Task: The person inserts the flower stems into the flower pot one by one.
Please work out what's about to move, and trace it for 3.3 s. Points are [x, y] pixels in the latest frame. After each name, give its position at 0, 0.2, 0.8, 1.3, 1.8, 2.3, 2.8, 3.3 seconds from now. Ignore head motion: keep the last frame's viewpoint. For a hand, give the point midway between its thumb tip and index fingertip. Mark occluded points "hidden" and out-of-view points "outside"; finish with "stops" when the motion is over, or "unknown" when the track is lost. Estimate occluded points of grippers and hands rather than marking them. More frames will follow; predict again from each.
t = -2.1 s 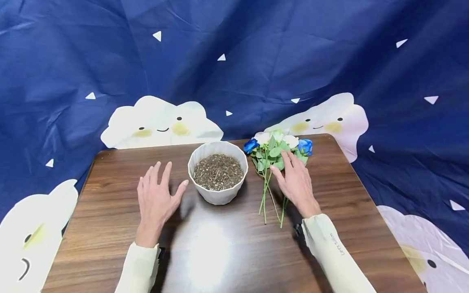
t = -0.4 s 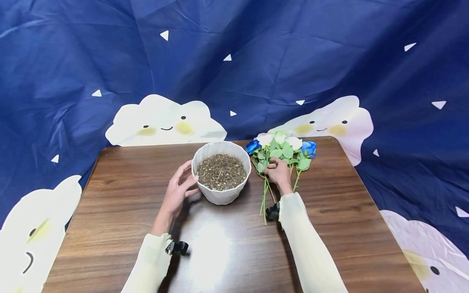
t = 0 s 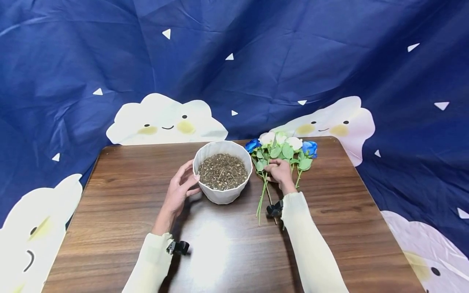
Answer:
large cream-white rose: [268, 160] [269, 158] [287, 147] [313, 137] [324, 130] [327, 127] [326, 123] [331, 118]
right hand: [272, 163] [273, 161] [293, 148] [312, 139] [323, 131] [325, 127] [323, 123] [328, 117]

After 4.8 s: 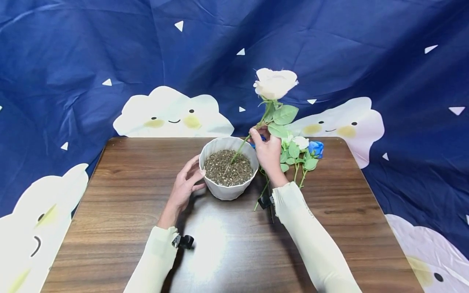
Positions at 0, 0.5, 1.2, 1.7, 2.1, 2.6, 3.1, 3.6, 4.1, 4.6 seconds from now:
large cream-white rose: [262, 120] [251, 123] [244, 126] [242, 123] [227, 119] stops
right hand: [259, 126] [250, 132] [244, 134] [243, 133] [245, 133] [265, 130] [277, 139] [273, 154] [268, 162] [268, 166]

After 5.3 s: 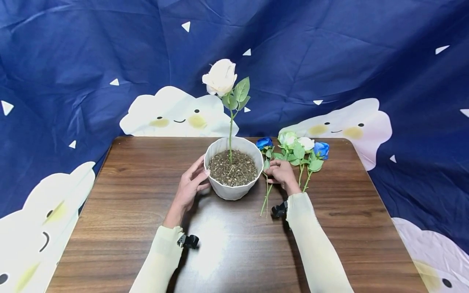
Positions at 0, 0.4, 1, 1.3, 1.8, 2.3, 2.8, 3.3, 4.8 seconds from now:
dark blue rose: [266, 168] [268, 162] [278, 148] [280, 142] [282, 135] [270, 126] [260, 128] [246, 136] [246, 132]
right hand: [272, 168] [275, 161] [286, 147] [290, 139] [293, 132] [277, 127] [265, 130] [251, 140] [276, 136]

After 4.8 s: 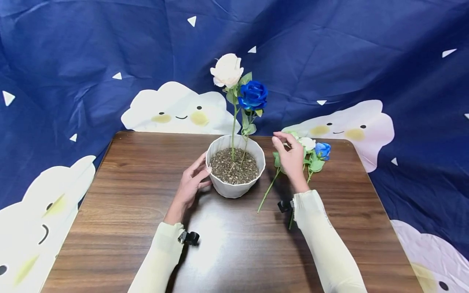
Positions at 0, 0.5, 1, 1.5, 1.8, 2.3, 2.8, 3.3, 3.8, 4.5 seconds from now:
pale green rose: [280, 165] [280, 165] [280, 165] [281, 164] [283, 165] [286, 159] [296, 149] [300, 143] [302, 134] [286, 126]
right hand: [279, 136] [295, 142] [296, 155] [289, 163] [288, 164] [292, 158] [303, 148] [308, 140] [314, 130] [298, 121]

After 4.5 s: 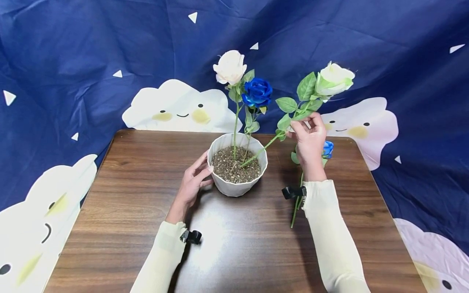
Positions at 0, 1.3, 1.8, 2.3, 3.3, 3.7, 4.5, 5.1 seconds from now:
pale green rose: [289, 125] [255, 128] [249, 126] [241, 126] [233, 122] stops
right hand: [301, 119] [266, 124] [259, 123] [250, 123] [239, 119] [255, 121] [298, 134] [312, 140]

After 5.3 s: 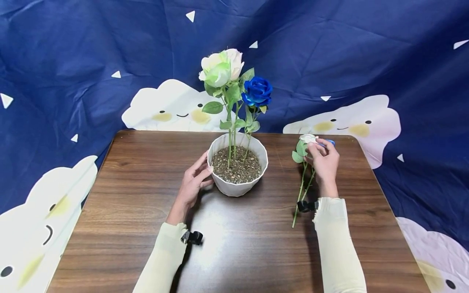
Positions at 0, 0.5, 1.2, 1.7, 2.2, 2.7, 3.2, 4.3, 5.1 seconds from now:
small white rose: [305, 164] [305, 164] [305, 164] [306, 165] [305, 164] [307, 161] [311, 154] [317, 141] [318, 128]
right hand: [317, 142] [317, 150] [310, 164] [310, 165] [309, 161] [314, 154] [320, 148] [327, 133] [329, 121]

